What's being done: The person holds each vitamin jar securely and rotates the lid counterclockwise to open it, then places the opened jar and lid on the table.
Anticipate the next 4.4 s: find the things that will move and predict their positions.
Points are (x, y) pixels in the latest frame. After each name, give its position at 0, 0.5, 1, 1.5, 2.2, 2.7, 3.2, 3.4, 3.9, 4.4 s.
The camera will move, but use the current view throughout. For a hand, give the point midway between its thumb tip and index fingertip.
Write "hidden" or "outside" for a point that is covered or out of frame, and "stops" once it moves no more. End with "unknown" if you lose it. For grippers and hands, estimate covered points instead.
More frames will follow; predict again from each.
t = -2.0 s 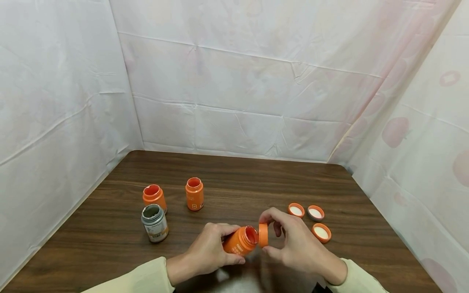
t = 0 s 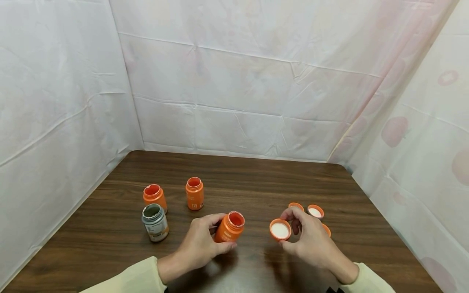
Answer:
orange vitamin jar: (230, 228) (222, 222) (214, 220) (206, 217) (202, 216) (198, 216) (196, 217) (196, 218) stops
orange lid with white liner: (280, 230) (288, 226) (295, 224) (299, 225) (301, 229) stops
left hand: (234, 235) (226, 229) (217, 224) (210, 220) (204, 219) (200, 218) (197, 219) (196, 219) (196, 213) (192, 196)
right hand: (283, 235) (289, 231) (296, 227) (299, 228) (303, 233) (302, 235) (295, 233) (292, 235) (286, 234) (292, 220)

